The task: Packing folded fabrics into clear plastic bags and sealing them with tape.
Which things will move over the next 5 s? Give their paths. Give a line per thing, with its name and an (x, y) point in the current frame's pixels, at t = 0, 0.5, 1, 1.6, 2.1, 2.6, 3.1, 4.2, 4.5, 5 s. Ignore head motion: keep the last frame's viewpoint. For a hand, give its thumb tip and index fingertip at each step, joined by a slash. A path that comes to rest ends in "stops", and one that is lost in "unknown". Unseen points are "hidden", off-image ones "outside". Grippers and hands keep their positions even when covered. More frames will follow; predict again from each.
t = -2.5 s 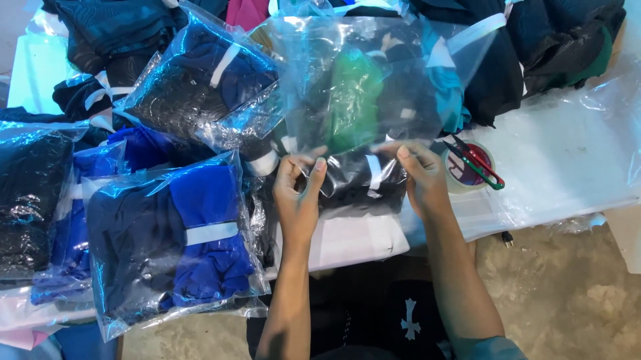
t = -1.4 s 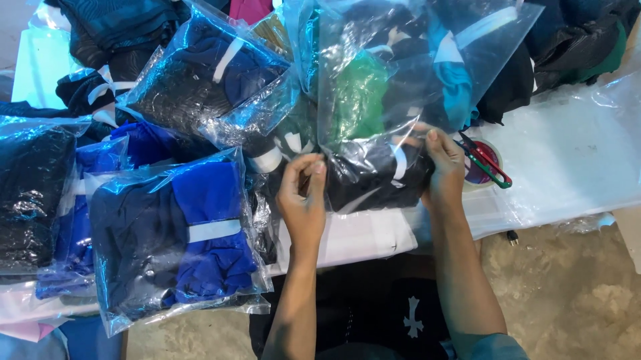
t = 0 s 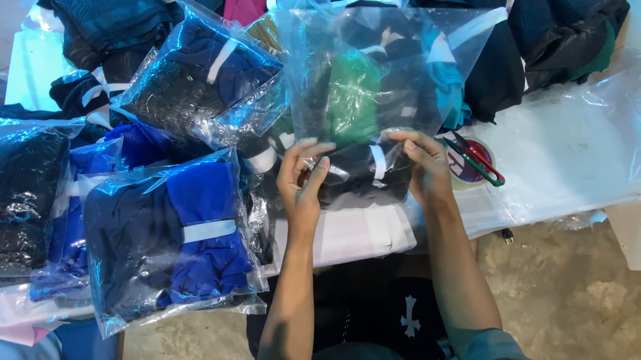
clear plastic bag with folded black fabric: (367, 168) (364, 174) (369, 186) (372, 179) (350, 154) (339, 137) (357, 130) (337, 164) (374, 170) (370, 189)
left hand: (329, 156)/(319, 140) (314, 158)/(313, 155) (300, 167)/(308, 176) (357, 200)/(321, 154) (340, 171)/(314, 153) (341, 183)/(312, 153) (351, 189)/(333, 164) (305, 189)/(296, 177) (325, 198)/(276, 168) (337, 172)/(327, 165)
right hand: (406, 140)/(393, 131) (409, 141)/(409, 129) (411, 151)/(421, 164) (429, 145)/(435, 158) (444, 167)/(413, 103) (449, 168)/(424, 104) (397, 148)/(393, 141) (391, 162)/(390, 157) (431, 146)/(431, 150) (411, 169)/(413, 169)

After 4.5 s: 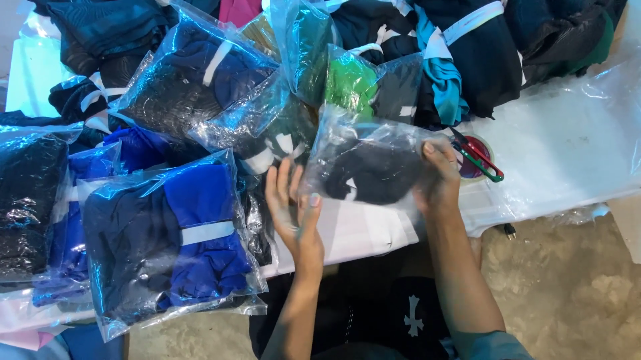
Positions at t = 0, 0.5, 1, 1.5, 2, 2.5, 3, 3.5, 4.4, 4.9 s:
clear plastic bag with folded black fabric: (369, 168) (365, 187) (361, 177) (364, 172) (359, 195) (367, 199) (363, 202) (363, 215) stops
roll of clear tape: (469, 158) (469, 158) (469, 158) (469, 158) (469, 158) (469, 158) (469, 158) (463, 152) (449, 115) (352, 142)
red and green thread snips: (476, 155) (476, 155) (476, 155) (476, 155) (476, 155) (476, 155) (476, 155) (463, 142) (476, 140) (402, 149)
left hand: (320, 197)/(272, 168) (332, 170)/(322, 164) (316, 159)/(319, 169) (320, 166)/(324, 174) (309, 161)/(303, 164) (337, 166)/(334, 152) (390, 177)/(387, 170) (435, 151)/(439, 146) (398, 177)/(388, 161) (344, 161)/(329, 137)
right hand: (426, 142)/(427, 146) (406, 166)/(409, 166) (413, 140)/(408, 150) (425, 141)/(415, 152) (396, 142)/(393, 157) (389, 146)/(390, 161) (393, 160)/(383, 154) (445, 161)/(474, 133) (462, 140)/(483, 101) (390, 150)/(395, 121)

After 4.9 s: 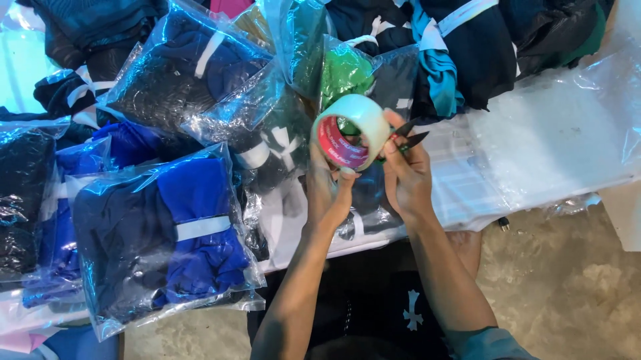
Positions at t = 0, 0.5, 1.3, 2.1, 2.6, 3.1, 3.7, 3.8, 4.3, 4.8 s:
roll of clear tape: (351, 133) (348, 143) (365, 153) (344, 159) (347, 154) stops
red and green thread snips: (401, 140) (393, 151) (400, 162) (384, 173) (387, 171) stops
left hand: (343, 152)/(326, 129) (370, 165)/(313, 117) (371, 175)/(344, 117) (349, 177)/(327, 126) (356, 174)/(327, 122) (348, 176)/(325, 123) (347, 175)/(325, 127) (341, 172)/(323, 128) (354, 177)/(327, 127) (353, 176)/(326, 126)
right hand: (388, 141)/(393, 111) (377, 146)/(366, 137) (379, 159)/(374, 162) (363, 174)/(367, 193) (363, 166)/(367, 184) (368, 162)/(363, 170) (367, 163)/(362, 167) (363, 166)/(359, 169) (368, 161)/(365, 175) (367, 162)/(368, 177)

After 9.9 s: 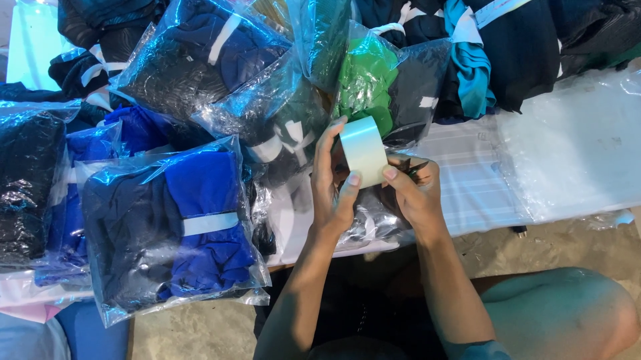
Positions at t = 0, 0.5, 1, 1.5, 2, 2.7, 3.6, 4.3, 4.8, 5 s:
left hand: (358, 176)/(339, 122) (362, 180)/(340, 124) (362, 178)/(341, 123) (361, 171)/(340, 122) (364, 179)/(342, 118) (358, 175)/(340, 123) (368, 179)/(339, 123) (354, 171)/(341, 128) (371, 174)/(341, 120) (370, 177)/(344, 119)
right hand: (387, 167)/(380, 170) (385, 168)/(378, 171) (385, 170)/(377, 174) (382, 171)/(376, 178) (387, 169)/(380, 172) (383, 169)/(378, 174) (380, 170)/(375, 173) (369, 178)/(368, 186) (380, 169)/(374, 177) (379, 171)/(373, 178)

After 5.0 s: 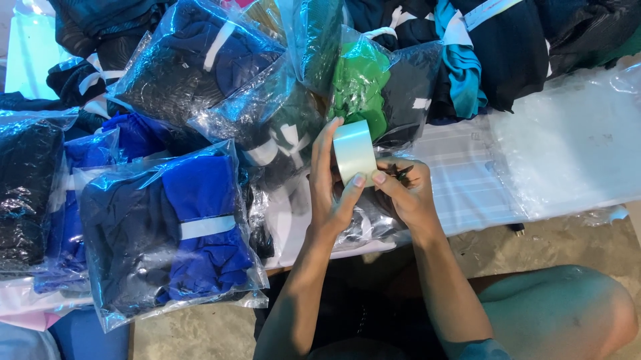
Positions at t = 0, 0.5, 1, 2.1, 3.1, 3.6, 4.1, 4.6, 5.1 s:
roll of clear tape: (355, 155) (352, 155) (351, 155) (361, 149) (364, 148) stops
red and green thread snips: (397, 174) (396, 176) (394, 174) (404, 162) (410, 167) stops
left hand: (363, 178)/(337, 122) (363, 176)/(341, 127) (362, 174)/(340, 125) (376, 173)/(348, 127) (380, 171)/(351, 125) stops
right hand: (373, 172)/(368, 180) (367, 170)/(363, 182) (368, 168)/(361, 178) (383, 162)/(378, 168) (387, 162)/(385, 166) (388, 158)/(385, 164) (388, 156)/(390, 162) (387, 154)/(387, 167) (385, 158)/(380, 160)

